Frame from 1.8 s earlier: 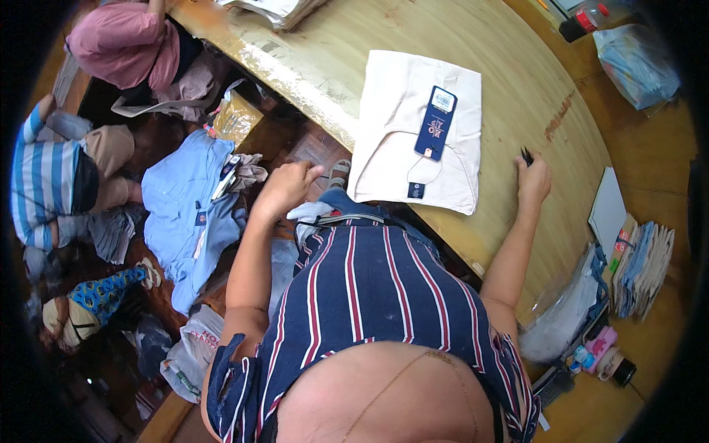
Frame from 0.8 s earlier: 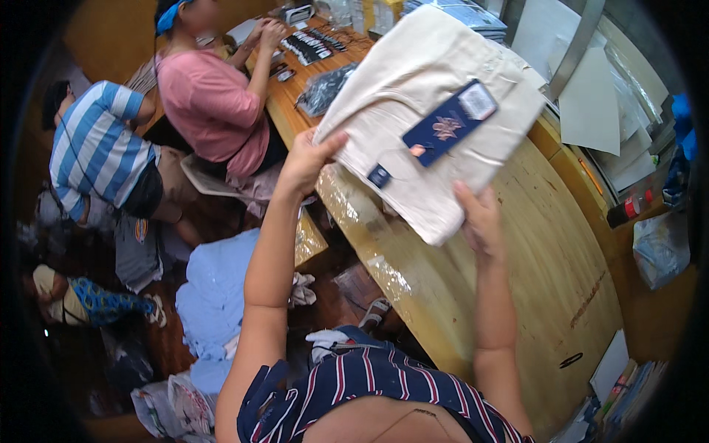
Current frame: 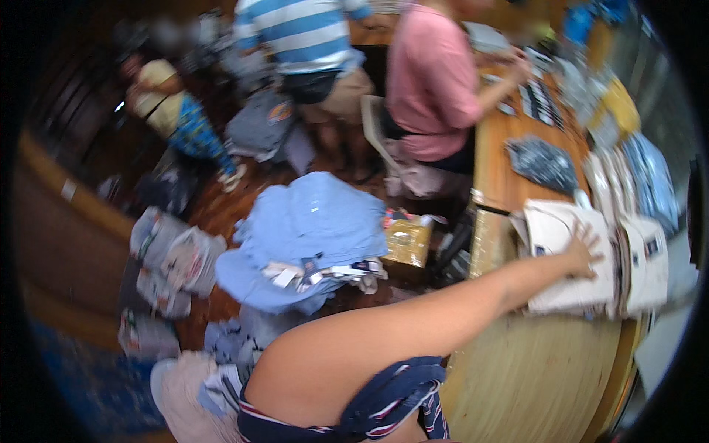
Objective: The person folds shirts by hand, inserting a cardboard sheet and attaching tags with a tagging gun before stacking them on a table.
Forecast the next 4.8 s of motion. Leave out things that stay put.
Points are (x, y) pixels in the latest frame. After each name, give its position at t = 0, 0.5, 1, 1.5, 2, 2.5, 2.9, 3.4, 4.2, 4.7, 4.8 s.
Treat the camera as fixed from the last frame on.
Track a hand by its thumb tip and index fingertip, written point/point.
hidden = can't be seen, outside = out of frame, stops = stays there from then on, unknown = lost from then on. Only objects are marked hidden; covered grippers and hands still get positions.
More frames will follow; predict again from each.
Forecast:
cream long-sleeved shirt: (186, 399) (186, 399) (186, 399) (197, 417) (216, 421) (199, 413) outside outside outside outside outside
left hand: (596, 294)/(607, 270) (476, 374)/(496, 352) (299, 368)/(297, 358) (195, 386)/(188, 378) (174, 396)/(172, 395) (163, 405)/(159, 402) (178, 440)/(174, 442) outside (461, 296)/(485, 293) unknown
right hand: (541, 387)/(559, 379) (503, 394)/(521, 381) outside outside/(521, 442) (364, 408)/(349, 399) (337, 412)/(324, 405) outside/(203, 435) outside unknown

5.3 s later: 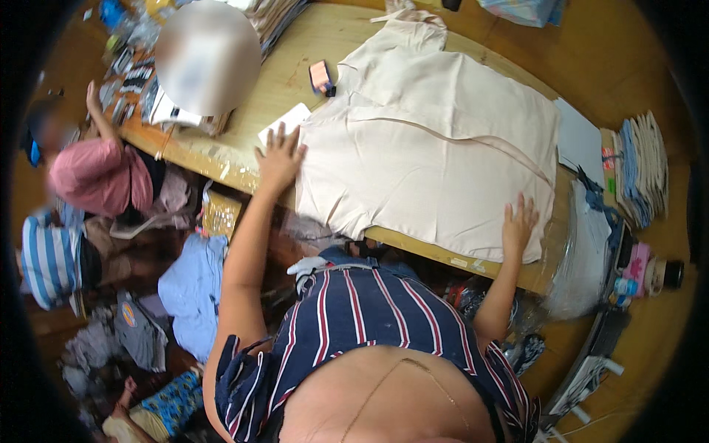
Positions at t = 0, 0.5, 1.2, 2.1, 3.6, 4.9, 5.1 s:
cream long-sleeved shirt: (427, 150) (445, 155) (430, 164) (433, 166) outside (416, 144) (416, 144)
left hand: (305, 148)/(297, 129) (353, 139)/(354, 131) (369, 127)/(372, 123) (337, 132)/(331, 120) unknown
right hand: (506, 206)/(520, 192) (402, 142)/(396, 134) (403, 135)/(402, 128) (390, 151)/(392, 134) unknown

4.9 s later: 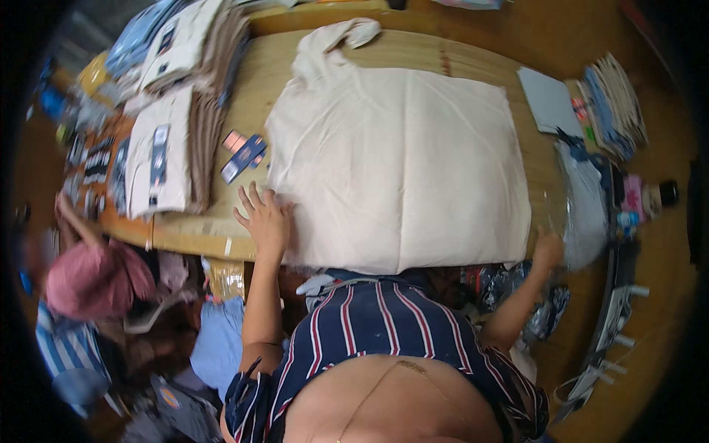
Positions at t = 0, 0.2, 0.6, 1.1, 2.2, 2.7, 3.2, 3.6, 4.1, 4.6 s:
cream long-sleeved shirt: (399, 166) (399, 166) (399, 166) (399, 166) (399, 166) (408, 160) (400, 161) (393, 190) (382, 179) (395, 185)
grey cardboard sheet: (548, 102) (548, 102) (548, 102) (538, 99) (317, 165) (329, 193) stops
left hand: (289, 198)/(272, 186) (302, 120)/(289, 103) (288, 101)/(277, 85) (439, 219)/(432, 183) (299, 213)/(287, 196) (274, 133)/(272, 127) (275, 69)/(271, 62) (292, 203)/(281, 180) (299, 205)/(287, 182) (299, 200)/(285, 180)
right hand: (538, 222)/(542, 233) (510, 144)/(517, 130) (504, 107)/(511, 103) (564, 105)/(565, 106) (379, 187)/(388, 165) (510, 91)/(513, 93) (529, 99)/(529, 91) (524, 193)/(519, 191) (337, 64)/(343, 68) (458, 60)/(448, 57)

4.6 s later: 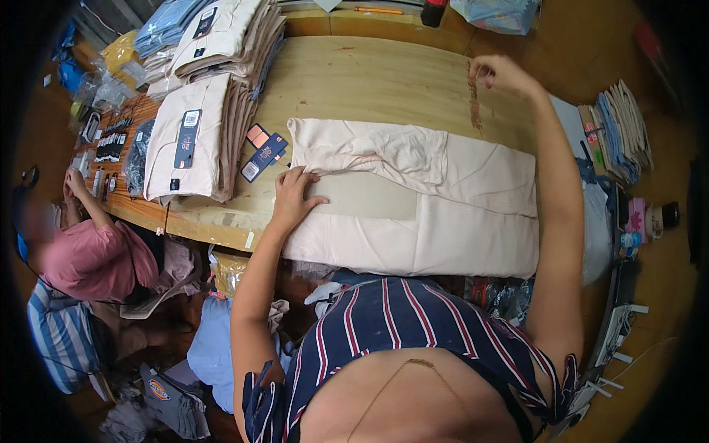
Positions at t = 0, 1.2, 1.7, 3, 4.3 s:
cream long-sleeved shirt: (421, 194) (395, 194) (417, 203) (431, 200) (417, 205)
left hand: (326, 202)/(314, 180) (448, 188)/(452, 175) (352, 169)/(350, 143) (350, 186)/(347, 181) (356, 181)/(357, 184)
right hand: (488, 81)/(479, 78) (408, 165)/(396, 157) (378, 177)/(364, 168) (576, 243)/(580, 235) (580, 115)/(579, 112)

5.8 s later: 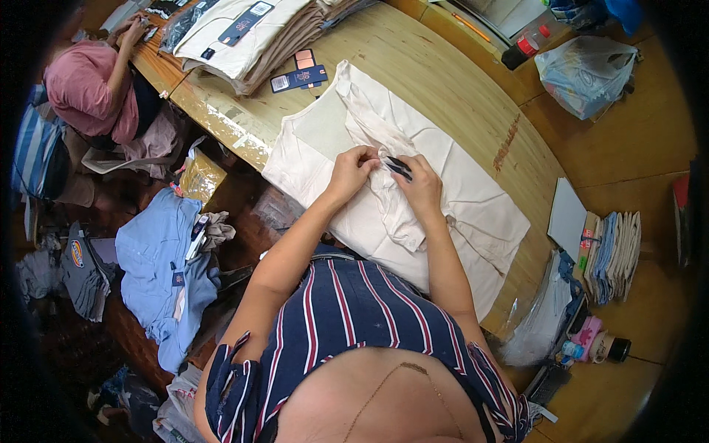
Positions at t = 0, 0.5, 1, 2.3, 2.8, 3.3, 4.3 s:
black thread snips: (398, 167) (405, 156) (521, 176) stops
cream long-sleeved shirt: (397, 199) (397, 194) (407, 187) (411, 200) (413, 192) (401, 189) (396, 186)
left hand: (377, 163)/(376, 156) (371, 166)/(369, 159) (427, 226)/(422, 213) (385, 145)/(375, 146) (384, 155)/(388, 144) (383, 150)/(384, 144) (384, 150)/(383, 147)
right hand: (397, 175)/(402, 161) (403, 160)/(406, 150) (474, 200)/(462, 197) (433, 225)/(429, 211) (439, 235)/(435, 227) (398, 157)/(398, 153) (393, 146)/(393, 146)

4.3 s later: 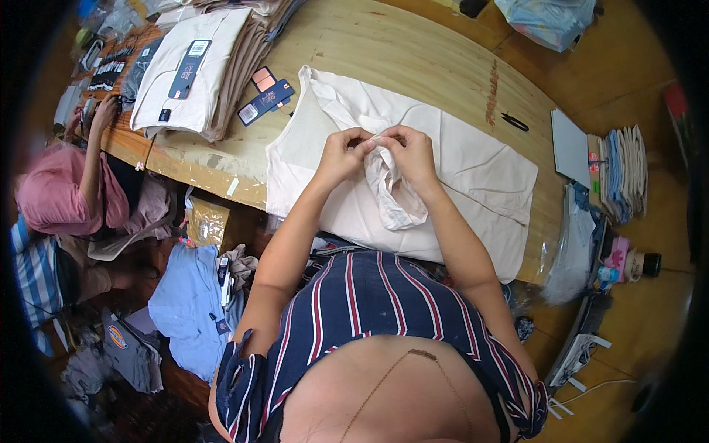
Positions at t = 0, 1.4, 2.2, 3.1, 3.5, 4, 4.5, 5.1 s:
cream long-sleeved shirt: (399, 177) (415, 181) (413, 179) (406, 183) (449, 167) (427, 164) (444, 162) (442, 151)
left hand: (375, 146)/(373, 142) (323, 115)/(337, 107) (326, 92)/(326, 78) (298, 240)/(293, 229) (241, 157)/(257, 133) (308, 70)/(298, 62) (386, 177)/(393, 151) (387, 137)/(386, 127)
right hand: (383, 139)/(383, 138) (436, 261)/(437, 245) (491, 176)/(496, 161) (505, 276)/(499, 275) (537, 250)/(540, 235) (534, 189)/(534, 192) (520, 184)/(529, 175) (427, 161)/(421, 152)

